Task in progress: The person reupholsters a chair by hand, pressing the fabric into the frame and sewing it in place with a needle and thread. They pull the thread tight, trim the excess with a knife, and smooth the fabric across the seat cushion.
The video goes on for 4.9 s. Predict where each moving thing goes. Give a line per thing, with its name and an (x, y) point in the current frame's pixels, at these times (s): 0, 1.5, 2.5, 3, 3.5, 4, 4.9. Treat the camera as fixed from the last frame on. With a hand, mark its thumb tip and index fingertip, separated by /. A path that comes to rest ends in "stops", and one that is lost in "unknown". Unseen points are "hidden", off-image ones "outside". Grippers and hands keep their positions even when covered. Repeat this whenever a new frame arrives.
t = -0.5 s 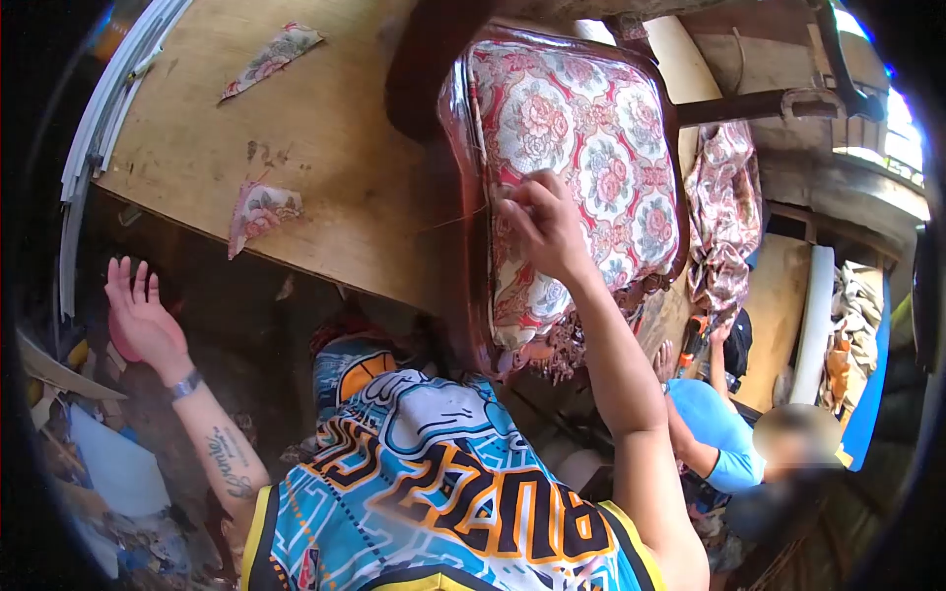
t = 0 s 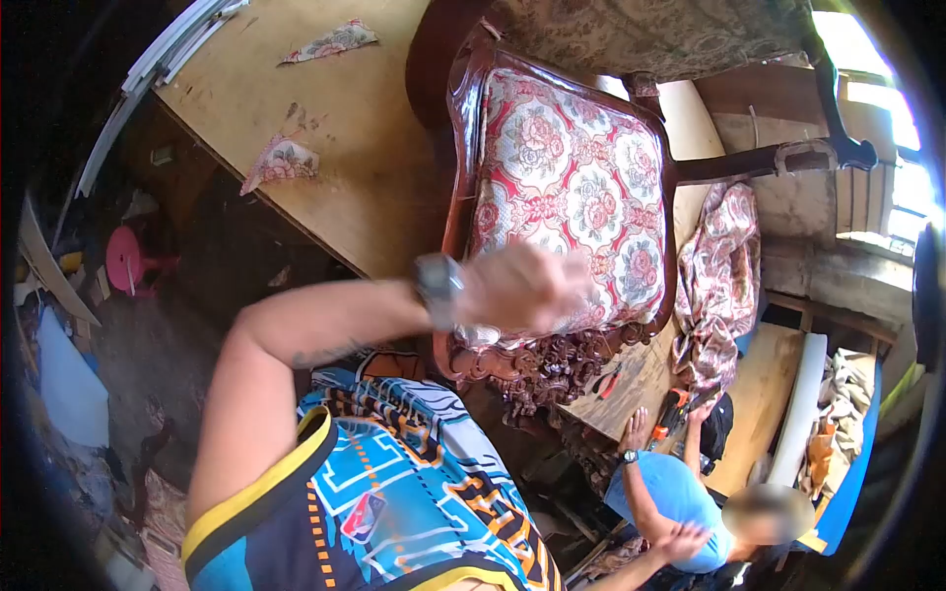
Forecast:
sewing needle: hidden (519, 203) (513, 183) (511, 174) (479, 180) stops
tan sewing thread: hidden (419, 360) hidden hidden (412, 267) (418, 269) (426, 264)
left hand: (573, 309)/(582, 295) (376, 461)/(381, 450) (473, 227)/(460, 220) (496, 246)/(489, 237) (504, 242)/(492, 223) stops
right hand: (706, 531)/(697, 534) (520, 211)/(527, 211) (748, 281)/(741, 284) (513, 177)/(515, 174) (487, 180)/(495, 175) stops

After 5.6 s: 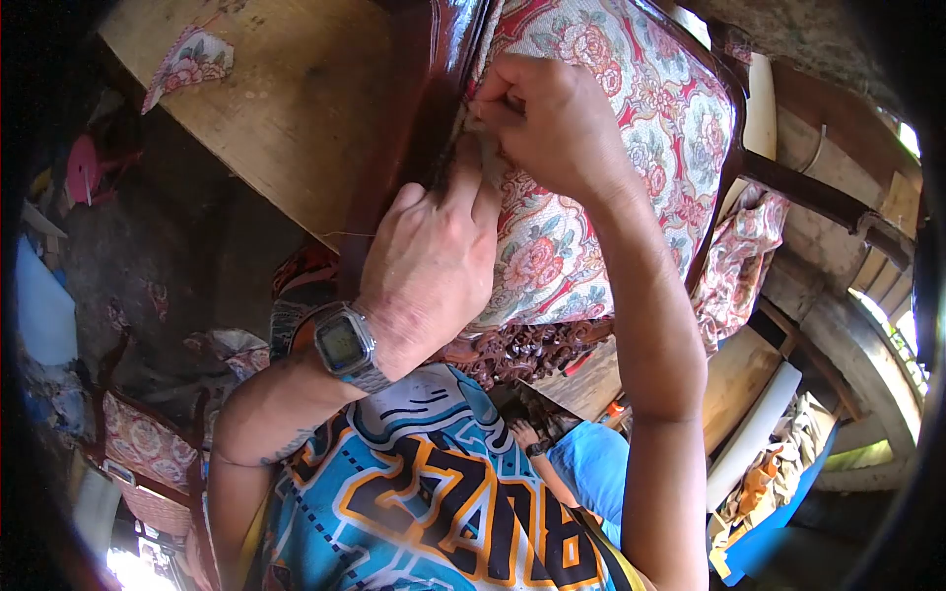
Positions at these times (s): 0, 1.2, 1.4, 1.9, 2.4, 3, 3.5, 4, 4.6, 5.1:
sewing needle: (470, 108) (457, 106) (458, 99) (454, 100) (460, 99) (450, 103) (447, 73) (544, 205) (452, 172) hidden
tan sewing thread: (352, 233) (358, 262) (359, 262) hidden hidden hidden hidden (482, 587) (259, 131) hidden
left hand: (476, 228)/(477, 185) (522, 256)/(508, 212) (523, 252)/(509, 206) (432, 326)/(408, 311) (453, 285)/(451, 258) (465, 285)/(452, 270) (387, 451)/(381, 441) unknown
right hand: (495, 106)/(495, 98) (474, 121)/(478, 100) (470, 113)/(477, 100) (466, 106)/(485, 92) (467, 112)/(486, 99) (461, 107)/(472, 97) (466, 115)/(477, 104) (537, 222)/(541, 206) (454, 188)/(469, 170) (664, 444)/(611, 442)

